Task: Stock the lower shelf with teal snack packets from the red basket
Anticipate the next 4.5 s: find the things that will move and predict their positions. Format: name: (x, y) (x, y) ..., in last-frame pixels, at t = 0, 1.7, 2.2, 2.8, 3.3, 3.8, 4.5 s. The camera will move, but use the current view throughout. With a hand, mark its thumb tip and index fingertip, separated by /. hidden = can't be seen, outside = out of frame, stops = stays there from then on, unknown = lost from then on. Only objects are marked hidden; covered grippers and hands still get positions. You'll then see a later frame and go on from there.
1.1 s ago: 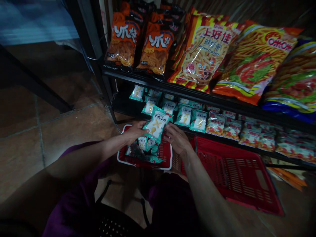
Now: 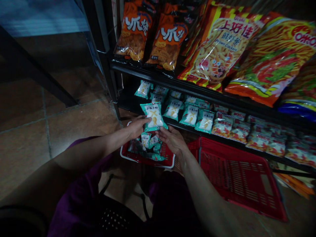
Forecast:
teal snack packet: (154, 117) (145, 99) (143, 96) (142, 97) stops
left hand: (152, 119)/(153, 117) (140, 105)/(139, 97) (140, 99)/(140, 92) (140, 100)/(139, 94) (140, 100)/(138, 96) (138, 100)/(137, 97) (135, 97)/(136, 94)
right hand: (160, 128)/(161, 126) (144, 105)/(149, 102) (143, 100)/(148, 97) (142, 102)/(145, 97) (143, 102)/(145, 98) (144, 102)/(146, 99) (146, 104)/(147, 99)

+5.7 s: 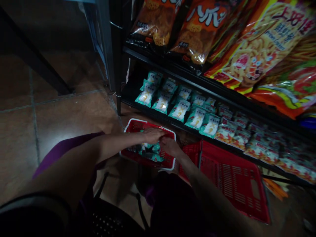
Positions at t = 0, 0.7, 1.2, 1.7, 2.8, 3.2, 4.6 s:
teal snack packet: hidden (156, 142) (162, 135) (165, 127) (170, 135) (171, 135) (165, 121)
left hand: (157, 139)/(162, 139) (146, 140)/(147, 141) (158, 122)/(165, 125) (170, 112)/(168, 112) (183, 129)/(180, 124) (186, 139)/(181, 127) (176, 122)/(172, 114)
right hand: (161, 144)/(159, 144) (161, 143)/(158, 139) (179, 136)/(170, 135) (176, 133)/(177, 128) (195, 127)/(193, 131) (197, 126)/(195, 132) (199, 127)/(188, 129)

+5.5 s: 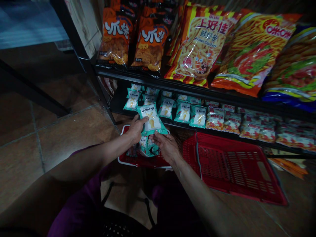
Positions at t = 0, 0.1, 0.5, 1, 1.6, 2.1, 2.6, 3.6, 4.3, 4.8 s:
teal snack packet: (151, 120) (151, 119) (151, 120) (151, 118) (151, 119) (151, 117) (151, 117) (155, 115) (150, 118) (153, 131)
left hand: (149, 118)/(147, 114) (149, 118)/(147, 114) (150, 118)/(147, 114) (149, 118)/(146, 112) (149, 116)/(146, 112) (149, 116)/(146, 112) (149, 116)/(147, 111) (148, 118)/(143, 111) (143, 108)/(146, 110) (155, 119)/(155, 118)
right hand: (155, 132)/(155, 134) (154, 132)/(155, 134) (156, 132)/(156, 131) (155, 131)/(156, 130) (155, 131)/(157, 129) (157, 130)/(158, 128) (158, 129)/(159, 126) (162, 130)/(162, 122) (152, 138)/(146, 130) (169, 123)/(172, 117)

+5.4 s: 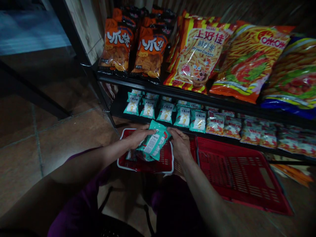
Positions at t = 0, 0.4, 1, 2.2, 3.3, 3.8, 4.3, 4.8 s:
teal snack packet: (155, 140) (154, 139) (147, 122) (148, 123) (149, 124) (150, 125) (150, 125) (149, 123)
left hand: (158, 132)/(158, 130) (154, 128)/(154, 127) (140, 113)/(140, 113) (146, 113)/(144, 113) (139, 113)/(139, 114) stops
right hand: (168, 129)/(169, 130) (168, 127)/(166, 127) (156, 133)/(158, 134) (158, 131)/(158, 131) (153, 136)/(155, 136) (153, 136)/(158, 136) (153, 136)/(155, 132) (155, 135)/(167, 126)

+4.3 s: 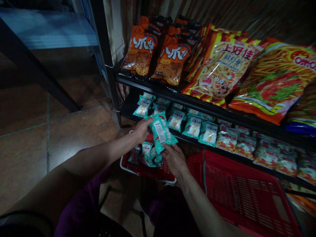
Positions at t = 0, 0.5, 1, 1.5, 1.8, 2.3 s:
teal snack packet: (161, 132) (160, 129) (160, 133) (166, 133) (169, 132) (166, 131)
left hand: (155, 118)/(154, 119) (153, 118)/(152, 118) (156, 119)/(155, 121) (157, 121)/(158, 123) (158, 129)/(158, 129) (158, 137)/(158, 130)
right hand: (163, 143)/(165, 139) (164, 142)/(177, 134) (155, 147)/(165, 131) unknown

